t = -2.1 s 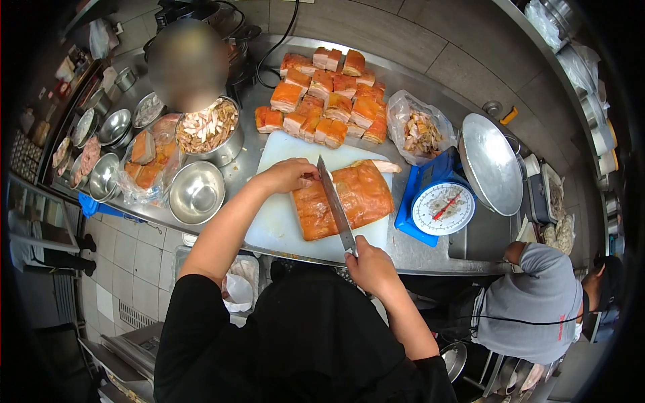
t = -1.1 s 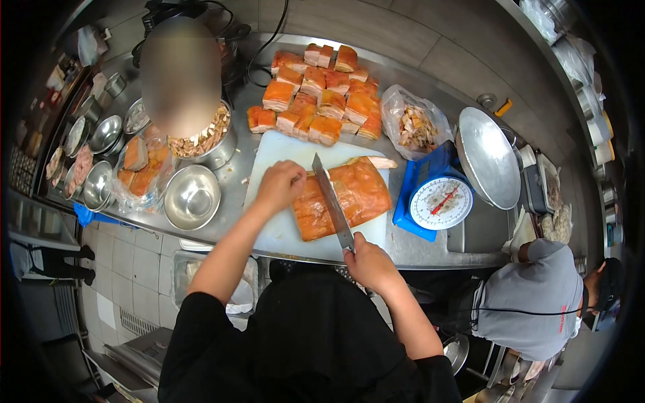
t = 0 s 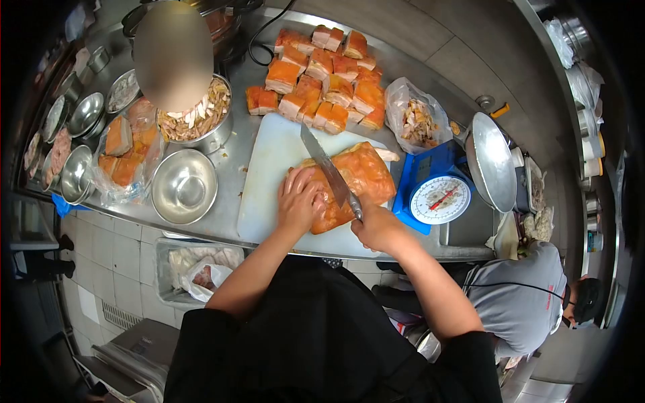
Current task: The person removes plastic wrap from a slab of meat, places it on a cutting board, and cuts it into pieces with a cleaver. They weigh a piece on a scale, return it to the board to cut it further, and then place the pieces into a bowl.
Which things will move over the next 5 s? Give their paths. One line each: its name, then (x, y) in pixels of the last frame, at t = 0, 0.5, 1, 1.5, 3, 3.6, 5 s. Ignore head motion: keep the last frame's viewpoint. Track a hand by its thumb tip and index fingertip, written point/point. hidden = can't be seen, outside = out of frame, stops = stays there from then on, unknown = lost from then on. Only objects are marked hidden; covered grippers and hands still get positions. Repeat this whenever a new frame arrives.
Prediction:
large steel knife: (331, 173) (325, 171) (332, 184) (336, 194) (350, 213) (334, 208) (299, 183)
large slab of roast pork belly: (347, 185) (345, 184) (346, 186) (345, 186) (364, 179) stops
left hand: (317, 198)/(318, 188) (319, 198)/(319, 189) (318, 198)/(317, 189) (318, 196)/(317, 186) (295, 180)/(289, 178) stops
right hand: (351, 224)/(356, 216) (347, 217)/(355, 207) (355, 236)/(361, 223) (359, 246)/(366, 235) (369, 264)/(376, 254) (359, 250)/(365, 242) (324, 221)/(324, 211)

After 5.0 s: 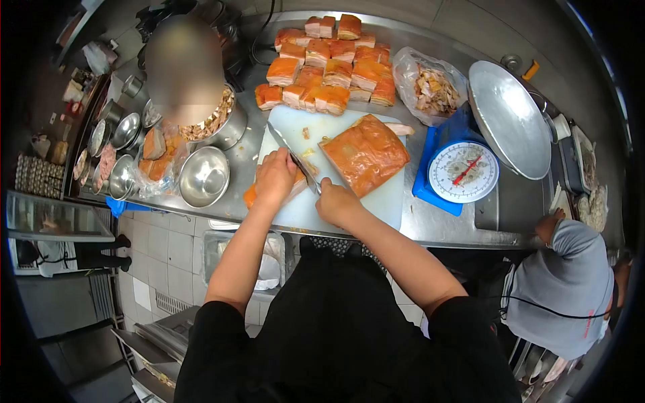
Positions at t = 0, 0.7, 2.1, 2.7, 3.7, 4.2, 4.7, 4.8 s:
large steel knife: (298, 164) (322, 167) (319, 181) (311, 188) stops
left hand: (290, 160)/(285, 158) (283, 161)/(280, 159) (273, 168)/(269, 163) (284, 170)/(284, 159) stops
right hand: (324, 199)/(328, 190) (347, 212)/(353, 201) (347, 236)/(355, 226) (335, 243)/(347, 234) (329, 245)/(341, 234) stops

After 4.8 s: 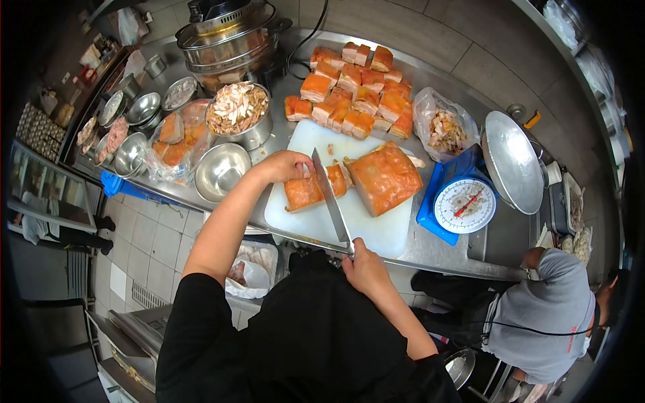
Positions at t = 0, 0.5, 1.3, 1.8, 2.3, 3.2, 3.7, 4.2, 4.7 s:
large steel knife: (332, 203) (333, 200) (325, 184) (316, 175) (320, 183) (342, 212) (345, 225) (354, 230) (364, 232)
thick chunk of roast pork: (303, 190) (305, 191) (311, 190) (308, 191) (311, 200) (299, 193) (335, 174) (533, 141) (506, 159)
left hand: (308, 177)/(309, 172) (311, 179)/(311, 175) (312, 175)/(308, 173) (312, 175)/(308, 171) (309, 180)/(306, 176) (307, 201)/(304, 176) (315, 160)/(334, 149) (536, 150)/(541, 128) (511, 169)/(513, 154)
right hand: (344, 257)/(355, 250) (348, 254)/(358, 247) (340, 229)/(351, 226) (328, 216)/(336, 211) (334, 225)/(338, 219) (365, 254)/(371, 251) (359, 254)/(365, 245) (361, 251)/(360, 239) (383, 257)/(376, 244)

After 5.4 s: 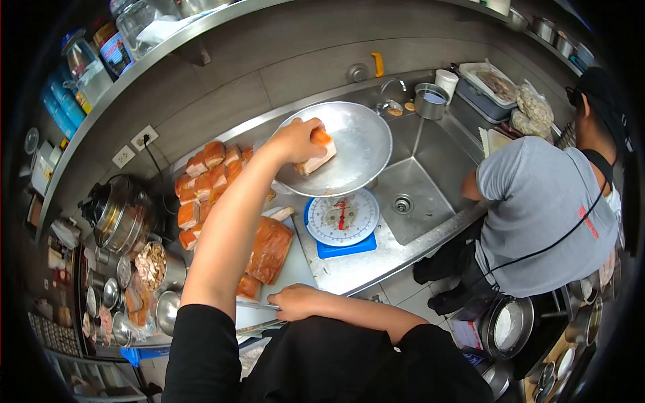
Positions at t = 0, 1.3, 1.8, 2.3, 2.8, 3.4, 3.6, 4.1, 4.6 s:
large steel knife: (254, 304) (226, 298) (221, 311) (222, 313) (218, 309) (218, 308) (214, 305) stops
thick chunk of roast pork: (316, 150) (218, 306) stops
left hand: (321, 152)/(319, 129) (212, 307)/(207, 299) (213, 309)/(208, 303) (213, 310)/(208, 303) (213, 309)/(208, 302) stops
right hand: (279, 315)/(274, 304) (257, 321)/(262, 314) (255, 337)/(257, 331) (255, 339)/(254, 332) (248, 335)/(248, 326) (249, 331)/(248, 323) (244, 326)/(243, 320) stops

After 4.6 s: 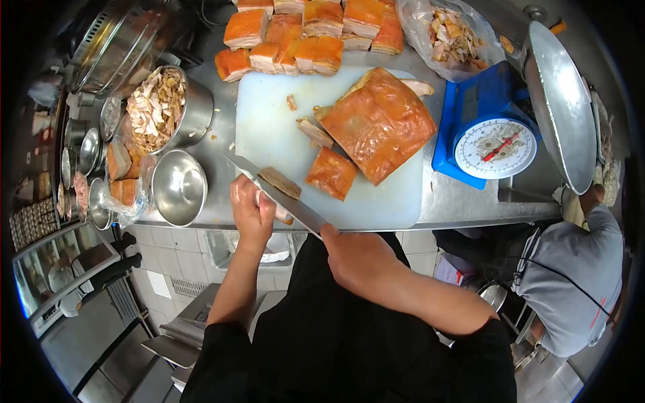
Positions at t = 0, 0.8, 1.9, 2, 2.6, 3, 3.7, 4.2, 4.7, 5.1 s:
large steel knife: (282, 197) (279, 182) (418, 202) (427, 205) (434, 209) (437, 213) (431, 199) (384, 191) (330, 208) (317, 211)
thick chunk of roast pork: (275, 198) (278, 200) (608, 114) (578, 112) (555, 107) (558, 108) (555, 163) (283, 199) (287, 200) (290, 199)
right hand: (333, 253)/(332, 240) (324, 219)/(322, 208) (429, 269)/(430, 253) (434, 270)/(435, 253) (441, 269)/(441, 255) (442, 273)/(444, 255) (440, 259)/(438, 250) (407, 259)/(411, 250) (367, 264)/(370, 246) (357, 265)/(364, 253)

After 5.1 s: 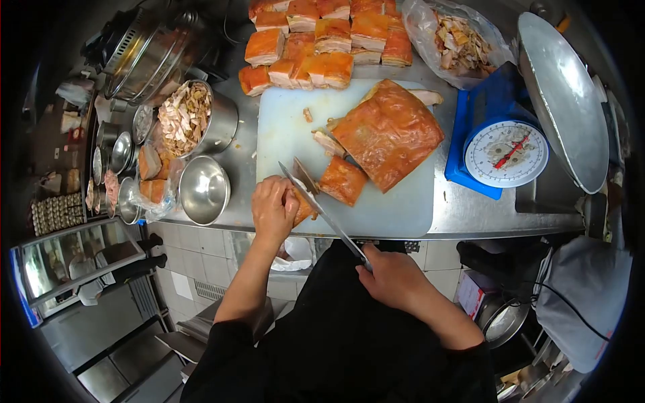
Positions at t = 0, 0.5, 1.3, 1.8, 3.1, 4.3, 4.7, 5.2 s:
large steel knife: (324, 215) (316, 209) (312, 204) (308, 185) (437, 212) (437, 211) (427, 203) (426, 191)
thick chunk of roast pork: (302, 204) (301, 204) (301, 204) (294, 208) (566, 106) hidden (292, 40) outside
left hand: (291, 195)/(290, 184) (293, 196)/(289, 184) (293, 194)/(288, 185) (306, 215)/(285, 187) (571, 130)/(571, 83) unknown
right hand: (361, 268)/(369, 256) (351, 266)/(359, 258) (341, 252)/(345, 241) (342, 230)/(346, 221) (445, 268)/(445, 260) (448, 268)/(450, 261) (442, 263)/(444, 254) (436, 256)/(437, 247)

